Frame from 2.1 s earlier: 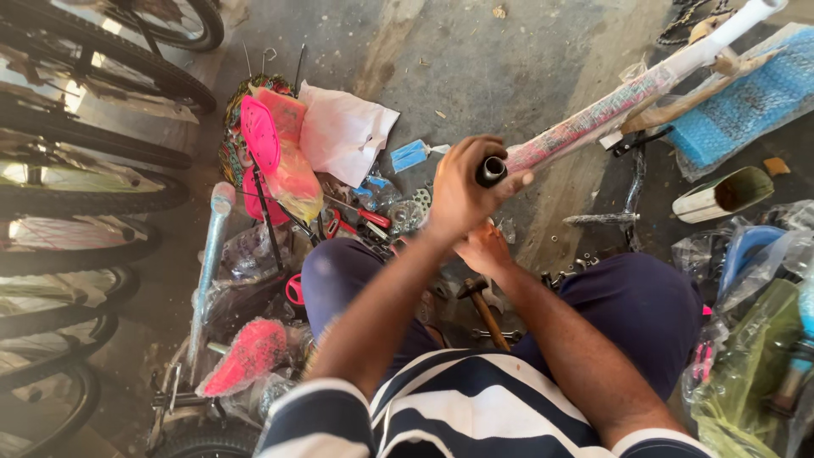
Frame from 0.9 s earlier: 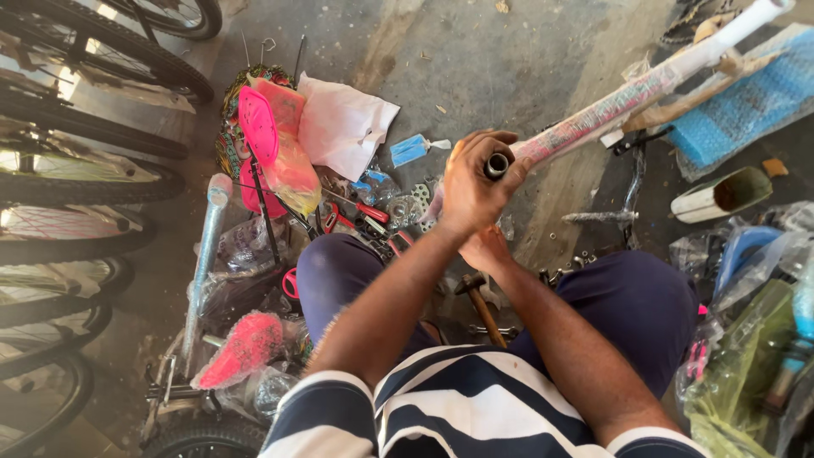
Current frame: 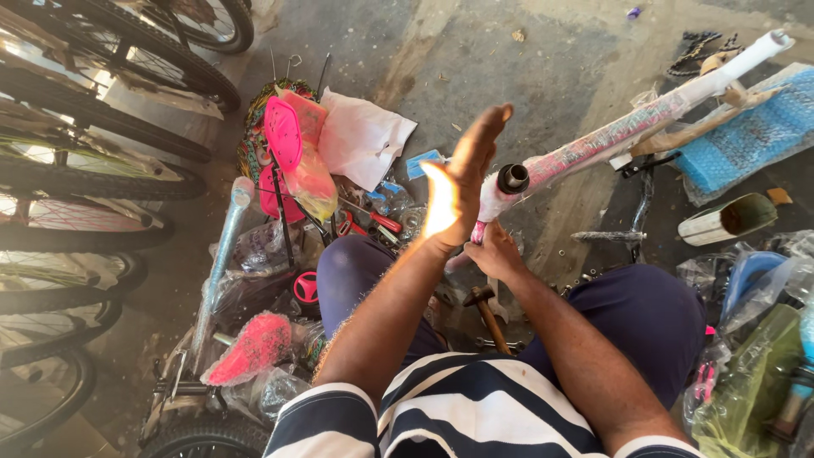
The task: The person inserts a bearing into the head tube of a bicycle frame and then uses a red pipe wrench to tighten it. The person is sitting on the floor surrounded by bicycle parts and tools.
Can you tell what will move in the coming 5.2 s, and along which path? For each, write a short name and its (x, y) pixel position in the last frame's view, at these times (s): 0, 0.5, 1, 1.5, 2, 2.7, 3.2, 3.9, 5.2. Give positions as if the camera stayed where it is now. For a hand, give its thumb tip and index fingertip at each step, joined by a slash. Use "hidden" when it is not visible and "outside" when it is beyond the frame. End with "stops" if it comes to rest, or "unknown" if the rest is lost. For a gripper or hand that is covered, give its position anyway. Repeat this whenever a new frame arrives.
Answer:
pink and white bicycle frame with fork: (607, 137) (606, 139) (611, 141) (620, 144) (634, 143) (638, 140) (569, 176) (560, 164) (525, 146)
left hand: (432, 167)/(495, 112) (507, 232)/(467, 162) (506, 236)/(476, 178) (525, 240)/(505, 178) (512, 239)/(497, 214) (507, 234)/(495, 213) (505, 231)/(490, 205) (528, 201)/(503, 163) (445, 206)/(412, 156)
right hand: (468, 246)/(483, 213) (465, 249)/(464, 235) (524, 235)/(532, 221) (535, 215)/(520, 167) (532, 189)/(546, 187) (548, 203)/(554, 196) (527, 243)/(556, 206) (519, 267)/(549, 220) outside

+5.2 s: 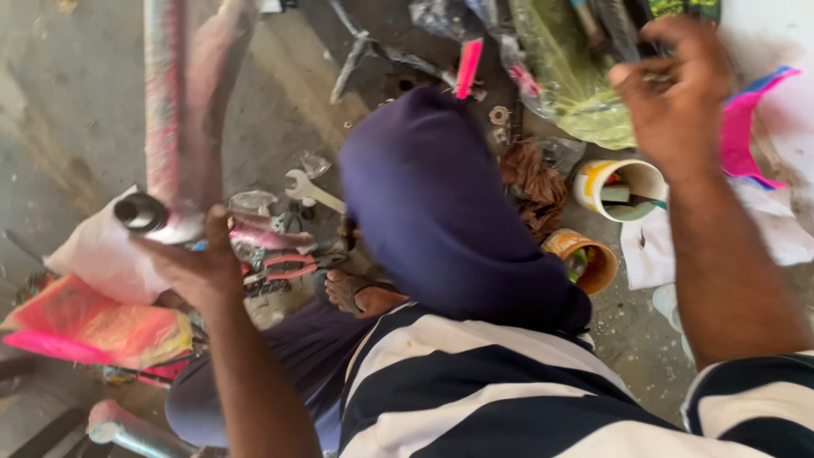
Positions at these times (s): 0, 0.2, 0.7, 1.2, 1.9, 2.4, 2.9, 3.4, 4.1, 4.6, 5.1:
pink and white bicycle frame with fork: (175, 95) (179, 96) (163, 59) stops
red pipe wrench with blue grips: hidden hidden hidden hidden hidden hidden hidden (261, 320) outside (167, 349) (296, 177)
brown rag: (534, 187) (534, 187) (541, 212) (487, 207) (374, 199) (435, 221) (446, 225) (445, 201) (429, 197) stops
left hand: (225, 219)/(131, 236) (223, 217)/(128, 226) (256, 221)/(143, 249) (409, 114)/(426, 89) (330, 182)/(340, 177) (261, 312)/(255, 310) (261, 312)/(253, 324) (272, 318)/(287, 317) outside (207, 378)/(202, 372) (310, 202)/(302, 184)
right hand: (623, 68)/(656, 27) (591, 124)/(603, 94) (561, 168)/(562, 167) (422, 132)/(415, 128) (380, 241)/(380, 230) (453, 233)/(437, 200) (456, 241)/(440, 206) (441, 220)/(410, 190) (351, 240)/(310, 213) (274, 324)/(215, 281) (372, 210)/(333, 181)

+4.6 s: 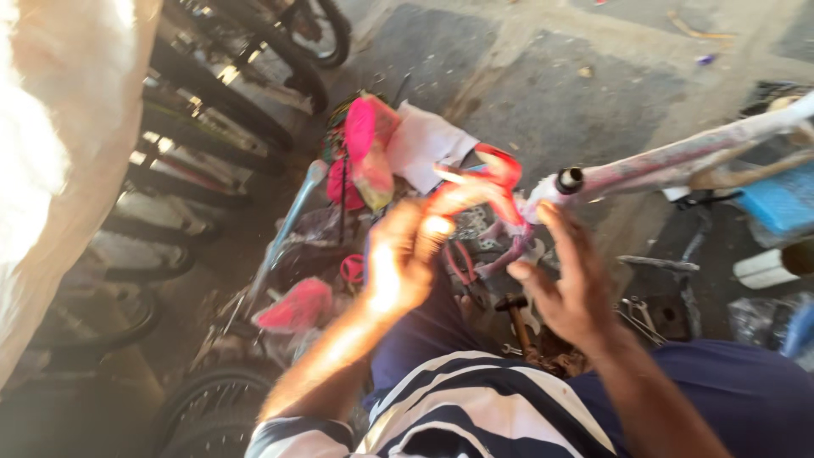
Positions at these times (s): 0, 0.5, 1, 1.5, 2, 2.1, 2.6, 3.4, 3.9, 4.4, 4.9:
pink and white bicycle frame with fork: (661, 159) (661, 159) (661, 159) (646, 151) (642, 155) stops
dark metal headset bearing nut: (568, 182) (568, 182) (568, 182) (568, 182) (536, 184) (536, 185) (538, 184) stops
red pipe wrench with blue grips: (458, 197) (570, 242) (635, 266) (594, 208) (583, 200) (581, 200) (572, 232) (570, 231) (580, 208) (582, 211) (574, 236)
left hand: (442, 227)/(439, 222) (562, 258)/(566, 247) (528, 238)/(503, 194) (520, 243)/(512, 202) stops
right hand: (519, 265)/(552, 222) (563, 306)/(571, 268) (574, 305)/(562, 288) (598, 240)/(629, 200) (622, 240)/(629, 180) (621, 242)/(628, 187) (591, 267)/(638, 232) (595, 271)/(640, 236) (594, 248)/(619, 209) (609, 251)/(630, 214) (595, 273)/(639, 237)

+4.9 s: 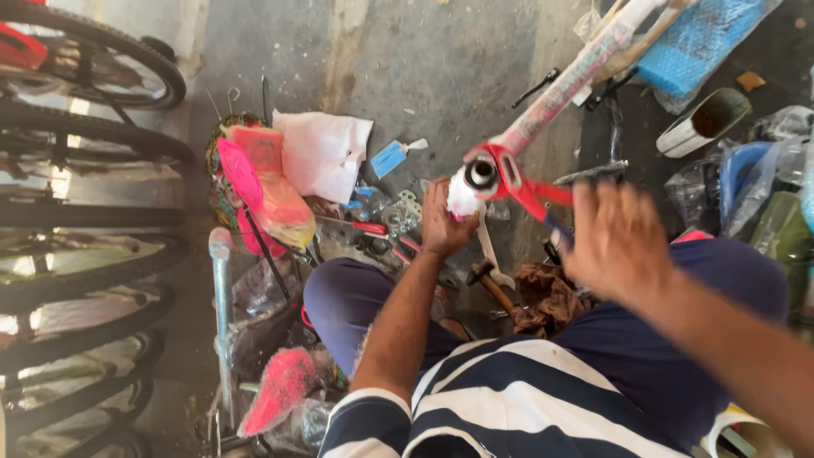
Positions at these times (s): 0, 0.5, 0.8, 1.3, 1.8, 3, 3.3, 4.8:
red pipe wrench with blue grips: (530, 196) (529, 179) (526, 200) (523, 174) (519, 163) (525, 173) (526, 159) (528, 156)
right hand: (566, 225)/(592, 172) (557, 203)/(571, 152) (559, 237)/(580, 181) (552, 202)/(562, 153) (560, 191)/(552, 138) (565, 203)/(567, 161) (567, 181)/(559, 131) (572, 172)/(560, 122)

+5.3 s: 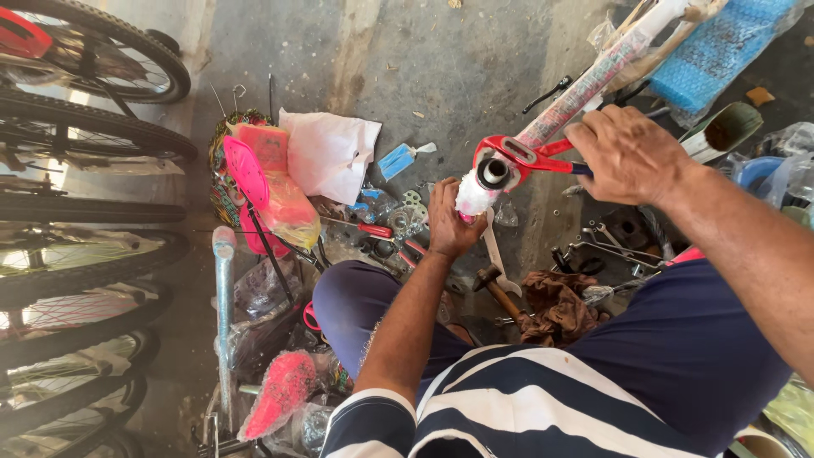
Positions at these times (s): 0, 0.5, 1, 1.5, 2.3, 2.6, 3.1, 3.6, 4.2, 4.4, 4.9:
dark metal headset bearing nut: (493, 173) (500, 175) (501, 177) (506, 179) (512, 187) (507, 182) (514, 188) (515, 181) (514, 181) (524, 186) (517, 179)
red pipe wrench with blue grips: (541, 158) (548, 164) (551, 191) (553, 194) (558, 203) (555, 179) (559, 203) (562, 193) (557, 168) (567, 205) (560, 191)
right hand: (576, 179)/(584, 139) (587, 189)/(594, 158) (580, 208)/(597, 184) (581, 212)/(600, 184) (583, 217)/(602, 195) (586, 201)/(594, 176) (588, 215)/(604, 189) (580, 211)/(599, 191) (582, 190)/(593, 161) (578, 221)/(607, 199) (562, 208)/(586, 185)

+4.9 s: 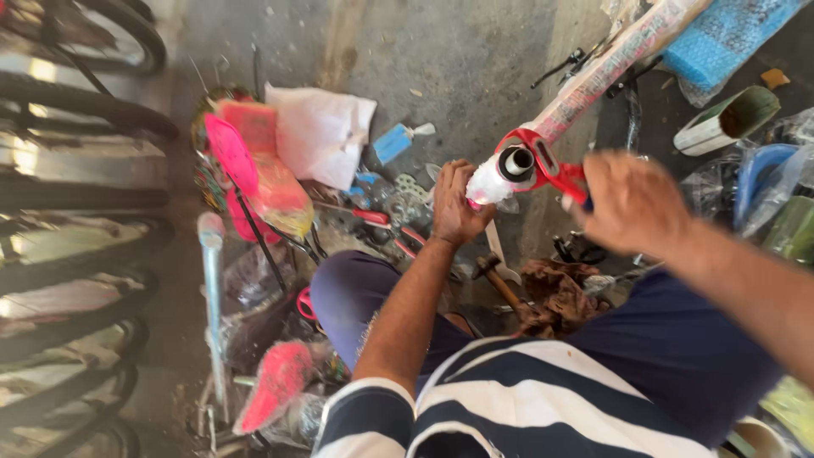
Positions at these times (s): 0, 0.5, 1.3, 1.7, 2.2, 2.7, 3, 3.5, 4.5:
pink and white bicycle frame with fork: (595, 74) (589, 79) (603, 66) (610, 58) (618, 54) (615, 53) (614, 58) (608, 62) (610, 55)
dark metal headset bearing nut: (515, 164) (513, 163) (516, 147) stops
red pipe wrench with blue grips: (562, 178) (559, 155) (673, 196) (604, 178) (567, 151) (566, 143) (566, 143) (564, 147) (564, 140)
right hand: (564, 196)/(589, 172) (563, 174)/(582, 153) (620, 260)/(613, 240) (588, 247)/(589, 230) (610, 183)/(623, 119) (621, 164)/(630, 105) (627, 165)/(643, 108) (629, 178)/(639, 113) (628, 170)/(636, 103)

